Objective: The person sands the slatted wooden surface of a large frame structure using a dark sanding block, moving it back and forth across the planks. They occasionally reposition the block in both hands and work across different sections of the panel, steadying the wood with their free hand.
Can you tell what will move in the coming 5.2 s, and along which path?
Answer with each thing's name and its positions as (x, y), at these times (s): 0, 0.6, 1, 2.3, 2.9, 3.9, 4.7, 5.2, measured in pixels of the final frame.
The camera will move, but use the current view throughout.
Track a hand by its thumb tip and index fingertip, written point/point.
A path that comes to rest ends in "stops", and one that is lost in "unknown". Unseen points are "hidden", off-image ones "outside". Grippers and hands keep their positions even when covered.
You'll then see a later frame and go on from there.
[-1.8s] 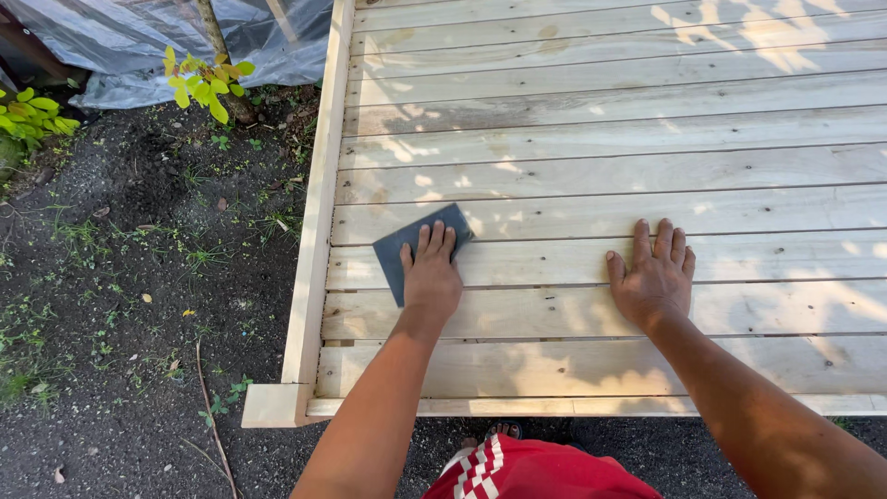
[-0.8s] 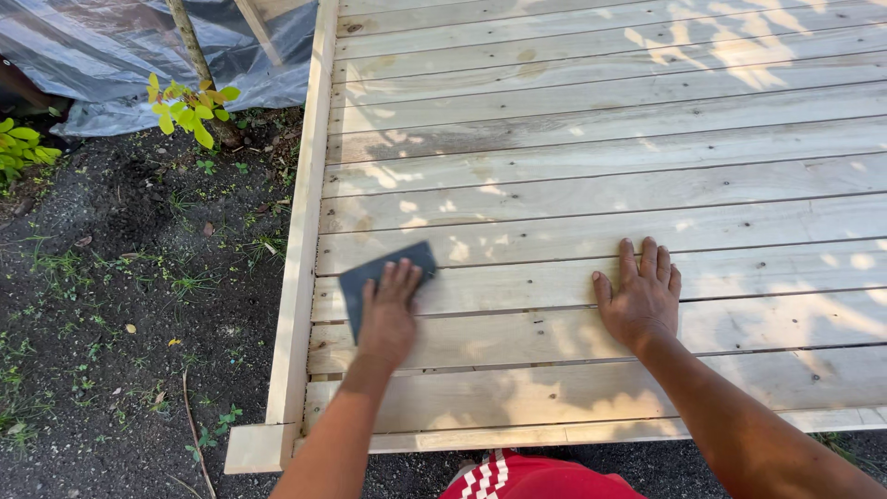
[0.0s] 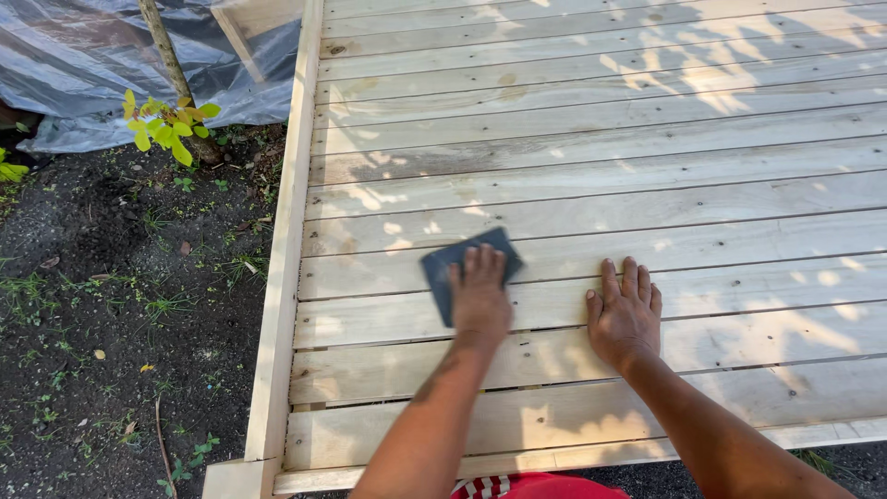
dark gray sandpaper sheet: (470, 273) (569, 269) (476, 275) (763, 300) (746, 282) (617, 209) (626, 201) (670, 191)
left hand: (492, 287)/(488, 246) (583, 286)/(581, 247) (520, 260)/(498, 234) (793, 305)/(793, 264) (768, 291)/(760, 257) (654, 212)/(635, 182) (661, 207)/(656, 181) (703, 199)/(696, 174)
right hand: (589, 289)/(608, 256) (669, 291)/(679, 254) (768, 289)/(771, 251) (846, 273)/(836, 237) (834, 271)/(825, 235) (803, 244)/(806, 207) (766, 205)/(773, 175) (754, 207)/(762, 176)

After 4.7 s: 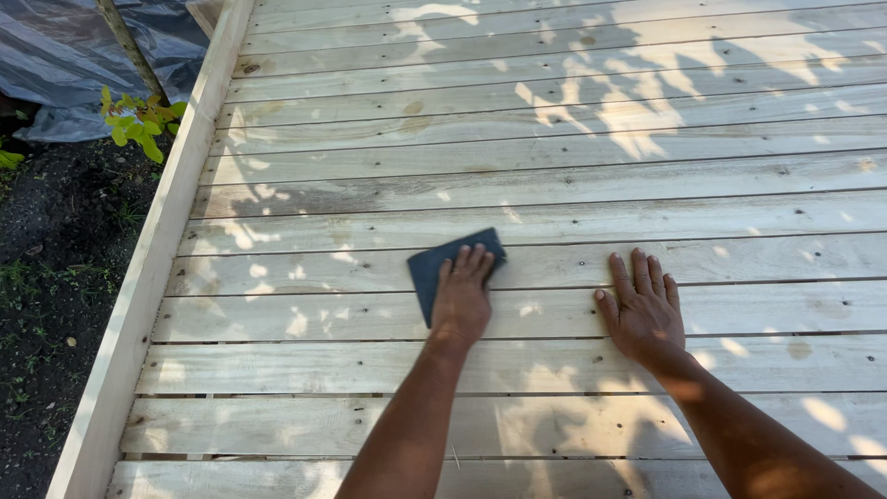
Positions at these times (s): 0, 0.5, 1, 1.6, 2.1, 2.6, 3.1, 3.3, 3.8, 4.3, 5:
dark gray sandpaper sheet: (455, 273) (507, 263) (504, 229) (510, 225) (456, 197) (335, 197) (318, 207) (446, 213) (461, 265) (618, 248) (709, 275)
left hand: (489, 283)/(491, 252) (536, 275)/(538, 244) (538, 234)/(529, 204) (533, 235)/(532, 203) (489, 197)/(478, 170) (370, 179)/(355, 161) (353, 181)/(338, 164) (490, 223)/(479, 191) (513, 259)/(495, 232) (662, 250)/(643, 217) (758, 289)/(743, 249)
right hand: (598, 288)/(615, 252) (592, 287)/(609, 250) (596, 285)/(612, 248) (573, 258)/(591, 222) (565, 241)/(585, 206) (561, 235)/(581, 201) (682, 250)/(708, 225) (695, 254)/(721, 229) (785, 290)/(797, 256) (806, 293)/(821, 256) (814, 289)/(831, 252)

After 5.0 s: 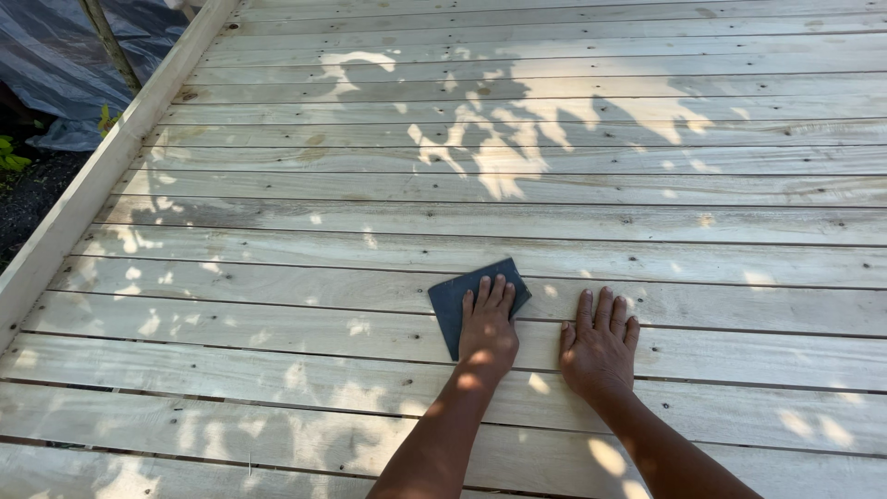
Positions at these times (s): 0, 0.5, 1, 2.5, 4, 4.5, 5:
dark gray sandpaper sheet: (477, 304) (432, 267) (397, 266) (414, 373) (523, 316) (487, 261) (483, 217)
left hand: (513, 319)/(510, 282) (471, 267)/(465, 239) (434, 265)/(429, 237) (451, 385)/(445, 345) (553, 335)/(565, 297) (522, 270)/(519, 240) (520, 222)/(518, 197)
right hand: (569, 323)/(592, 291) (567, 322)/(589, 289) (564, 321)/(587, 289) (559, 325)/(580, 292) (595, 315)/(589, 295) (583, 314)/(580, 293) (552, 294)/(566, 260)

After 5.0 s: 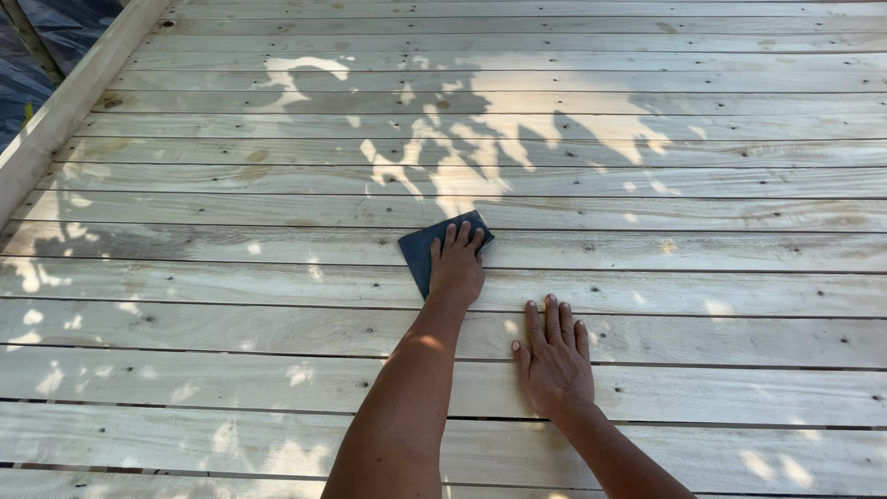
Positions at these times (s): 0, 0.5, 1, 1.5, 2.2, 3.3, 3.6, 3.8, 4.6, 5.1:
dark gray sandpaper sheet: (443, 251) (428, 243) (380, 258) (362, 279) (249, 318) (412, 369) (216, 386) (343, 419) outside outside
left hand: (484, 257)/(481, 228) (462, 250)/(462, 222) (411, 263)/(411, 235) (391, 288)/(390, 260) (308, 291)/(297, 264) (449, 389)/(448, 348) (277, 376)/(278, 339) (374, 435)/(380, 387) outside/(268, 486) outside
right hand: (518, 339)/(532, 300) (509, 299)/(525, 265) (506, 300)/(521, 264) (509, 301)/(521, 266) (543, 312)/(549, 282) (524, 357)/(536, 321) (543, 401)/(555, 361) (524, 425)/(544, 385) outside/(474, 461) outside/(460, 471)

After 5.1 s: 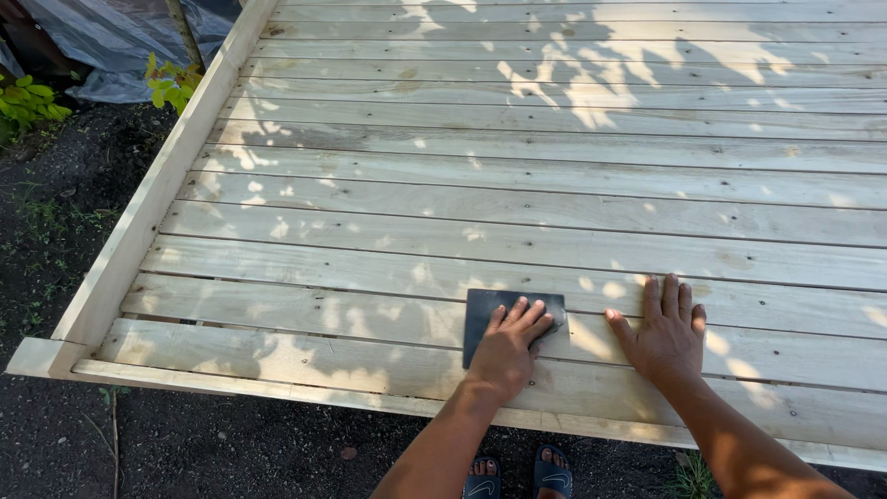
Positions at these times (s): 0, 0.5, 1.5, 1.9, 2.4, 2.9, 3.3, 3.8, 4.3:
dark gray sandpaper sheet: (511, 327) (519, 341) (384, 283) (545, 358) (575, 347) (478, 310) (425, 278) (660, 312) (780, 313)
left hand: (538, 341)/(548, 315) (548, 364)/(557, 331) (433, 286)/(431, 258) (577, 407)/(597, 395) (603, 389)/(622, 370) (504, 331)/(518, 299) (463, 279)/(462, 251) (694, 325)/(703, 293) (818, 330)/(813, 285)
right hand: (607, 309)/(653, 274) (611, 307)/(653, 273) (658, 316)/(664, 284) (658, 316)/(665, 285) (672, 318)/(663, 290) (702, 331)/(693, 299) (701, 330)/(718, 298) (766, 326)/(760, 293) outside/(872, 279)

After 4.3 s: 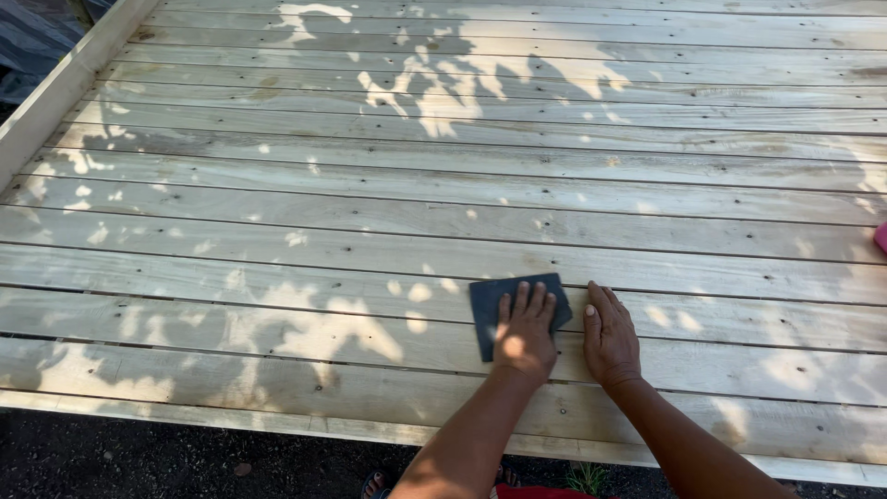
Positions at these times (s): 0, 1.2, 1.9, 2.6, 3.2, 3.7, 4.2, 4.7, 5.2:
dark gray sandpaper sheet: (518, 313) (487, 347) (351, 351) (263, 349) (249, 354) (320, 406) (126, 416) outside outside
left hand: (545, 328)/(547, 286) (513, 362)/(517, 332) (371, 369)/(387, 340) (278, 362)/(302, 334) (265, 355)/(282, 331) (330, 415)/(343, 388) (125, 439)/(155, 405) outside outside
right hand: (592, 304)/(593, 280) (596, 288)/(595, 276) (431, 302)/(439, 288) (388, 352)/(408, 315) (401, 357)/(419, 318) (397, 357)/(413, 318) (243, 360)/(274, 326) (149, 365)/(178, 343) (137, 367)/(165, 346)

